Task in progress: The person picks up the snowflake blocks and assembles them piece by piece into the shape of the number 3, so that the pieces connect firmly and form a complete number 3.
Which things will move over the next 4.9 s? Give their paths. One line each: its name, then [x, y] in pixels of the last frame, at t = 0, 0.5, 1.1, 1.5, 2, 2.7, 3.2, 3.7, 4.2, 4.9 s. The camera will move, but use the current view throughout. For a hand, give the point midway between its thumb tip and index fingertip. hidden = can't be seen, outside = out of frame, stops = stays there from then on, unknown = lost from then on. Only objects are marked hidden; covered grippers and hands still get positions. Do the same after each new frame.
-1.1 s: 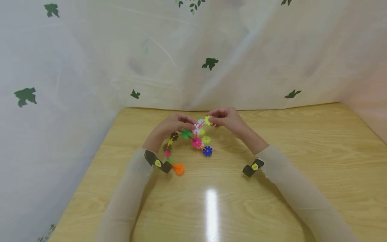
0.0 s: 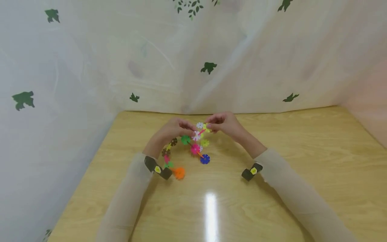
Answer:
yellow snowflake block: [205, 143] [205, 143] [205, 143] [205, 143] [205, 143] [205, 143] [204, 142] [210, 133] [209, 123] [208, 123]
right hand: [206, 124] [207, 122] [208, 122] [206, 123] [205, 124] [208, 140] [205, 143] [211, 132] [210, 123] [209, 122]

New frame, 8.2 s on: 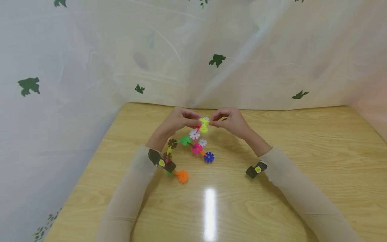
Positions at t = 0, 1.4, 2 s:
yellow snowflake block: [204, 122] [196, 118] hidden
yellow snowflake block: [209, 122] [203, 116] hidden
left hand: [202, 121] [194, 116] unknown
right hand: [210, 122] [205, 143] unknown

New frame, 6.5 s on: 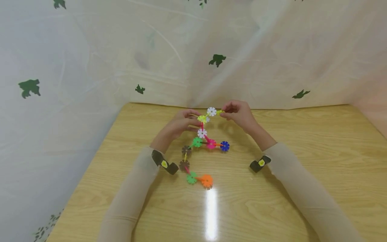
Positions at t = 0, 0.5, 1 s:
multicolored snowflake block assembly: [197, 143] [199, 144] [202, 155]
yellow snowflake block: [202, 119] [203, 120] [199, 130]
yellow snowflake block: [207, 115] [208, 116] [203, 124]
white snowflake block: [212, 112] [212, 112] [206, 119]
yellow snowflake block: [220, 112] [220, 112] [213, 118]
right hand: [222, 112] [221, 112] [214, 117]

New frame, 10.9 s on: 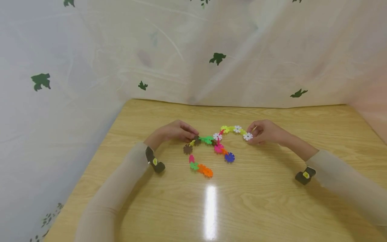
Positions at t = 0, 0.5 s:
left hand: [196, 136] [188, 139]
right hand: [248, 137] [237, 128]

